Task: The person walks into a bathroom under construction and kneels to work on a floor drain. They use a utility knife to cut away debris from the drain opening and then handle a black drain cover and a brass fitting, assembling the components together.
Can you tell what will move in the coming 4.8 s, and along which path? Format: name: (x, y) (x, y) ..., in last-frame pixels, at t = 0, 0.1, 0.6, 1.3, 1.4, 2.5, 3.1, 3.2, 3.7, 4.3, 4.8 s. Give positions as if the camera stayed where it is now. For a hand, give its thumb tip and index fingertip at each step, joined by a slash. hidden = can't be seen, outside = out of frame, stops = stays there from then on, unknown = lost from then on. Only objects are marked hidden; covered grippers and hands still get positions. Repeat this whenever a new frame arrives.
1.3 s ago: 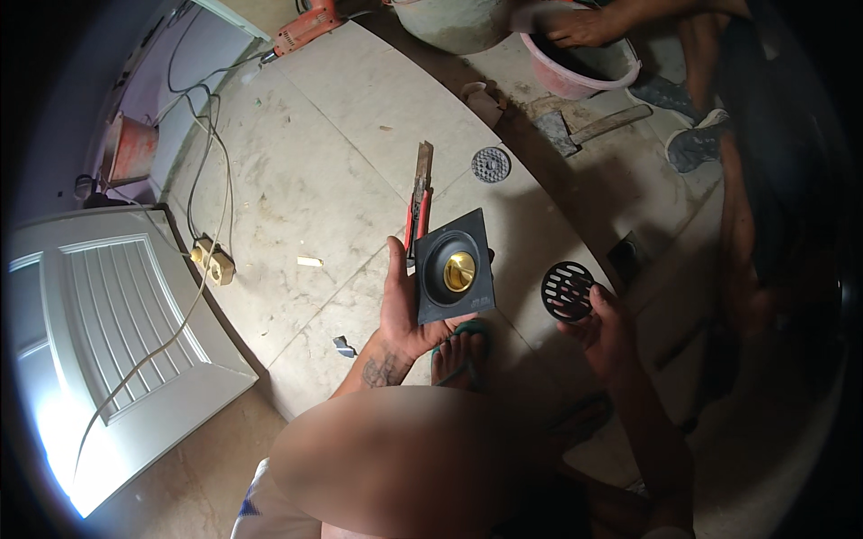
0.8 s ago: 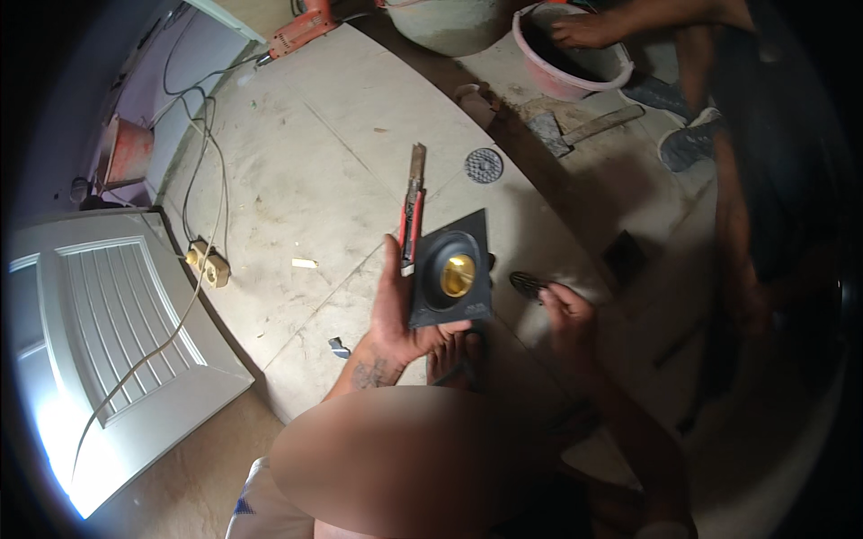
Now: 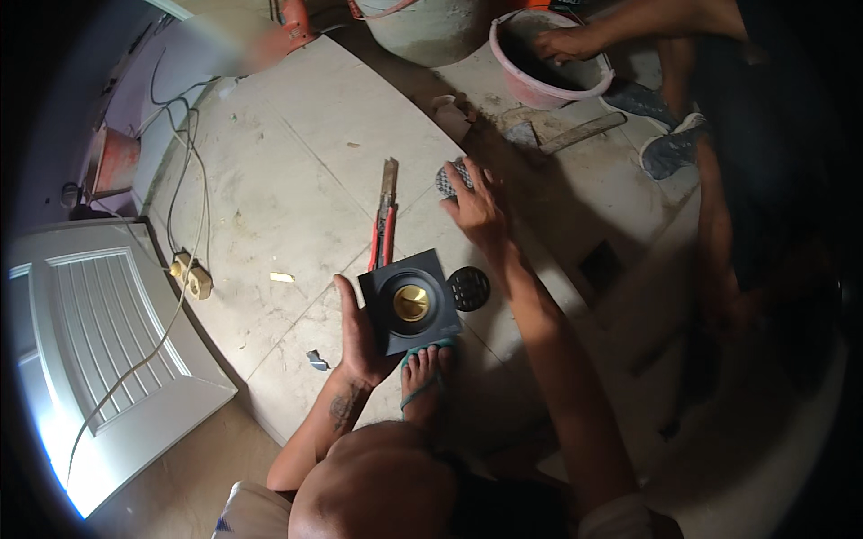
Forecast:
square black drain body with brass fitting: (410, 302) (425, 301) (560, 323) (607, 343) (605, 345) (603, 361) (589, 356) (586, 352) (458, 326) (499, 346) (528, 360)
round gray perforated strainer: (453, 179) (455, 178) (689, 340) (674, 407) (673, 416) hidden (627, 460) (640, 447) hidden hidden hidden
left hand: (336, 274)/(412, 271) (345, 268)/(432, 269) (559, 322)/(565, 306) (598, 317)/(614, 321) (590, 294)/(616, 315) (591, 318)/(598, 328) (573, 307)/(592, 325) (573, 301)/(588, 325) (466, 186)/(526, 263) (529, 229)/(559, 259) (564, 262)/(566, 301)
right hand: (448, 201)/(454, 169) (451, 191)/(456, 168) (688, 305)/(669, 310) (679, 351)/(654, 342) (662, 379)/(659, 343) (579, 439)/(603, 383) (591, 463)/(605, 429) (596, 451)/(614, 427) (567, 447)/(570, 407) (576, 467)/(580, 390) (564, 464)/(586, 373)

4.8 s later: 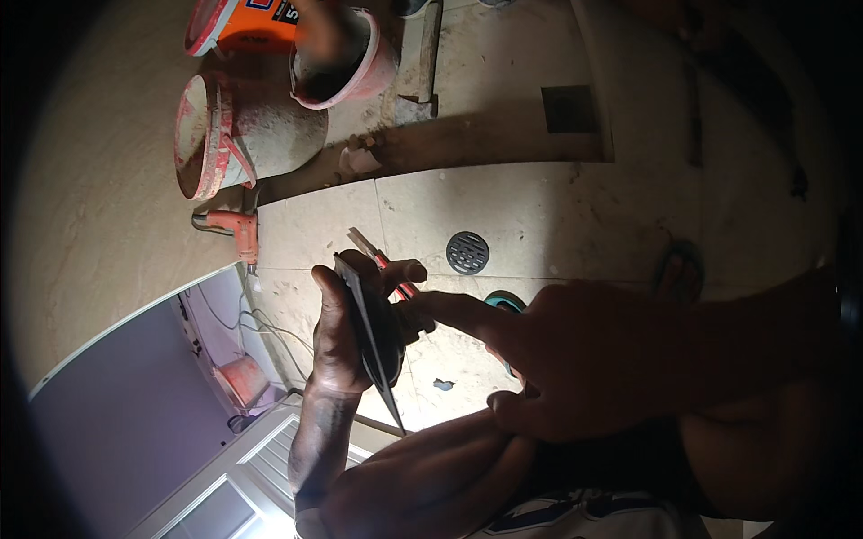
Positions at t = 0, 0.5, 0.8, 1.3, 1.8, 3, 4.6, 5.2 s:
square black drain body with brass fitting: (371, 334) (372, 332) (389, 328) (399, 322) (461, 308) (506, 266) (512, 275) (506, 277)
round gray perforated strainer: hidden hidden hidden hidden hidden hidden (524, 275) (504, 274)
left hand: (306, 276)/(390, 259) (307, 269)/(384, 254) (316, 266)/(400, 254) (330, 261)/(415, 258) (391, 253)/(455, 255) (444, 222)/(482, 223) (459, 266)/(491, 237) (503, 299)/(492, 232)
right hand: (504, 398)/(436, 302) (515, 374)/(459, 273) (524, 378)/(463, 296) (540, 356)/(509, 295) (558, 357)/(541, 284) (578, 247)/(582, 276) (576, 293)/(552, 275) (564, 327)/(538, 277)

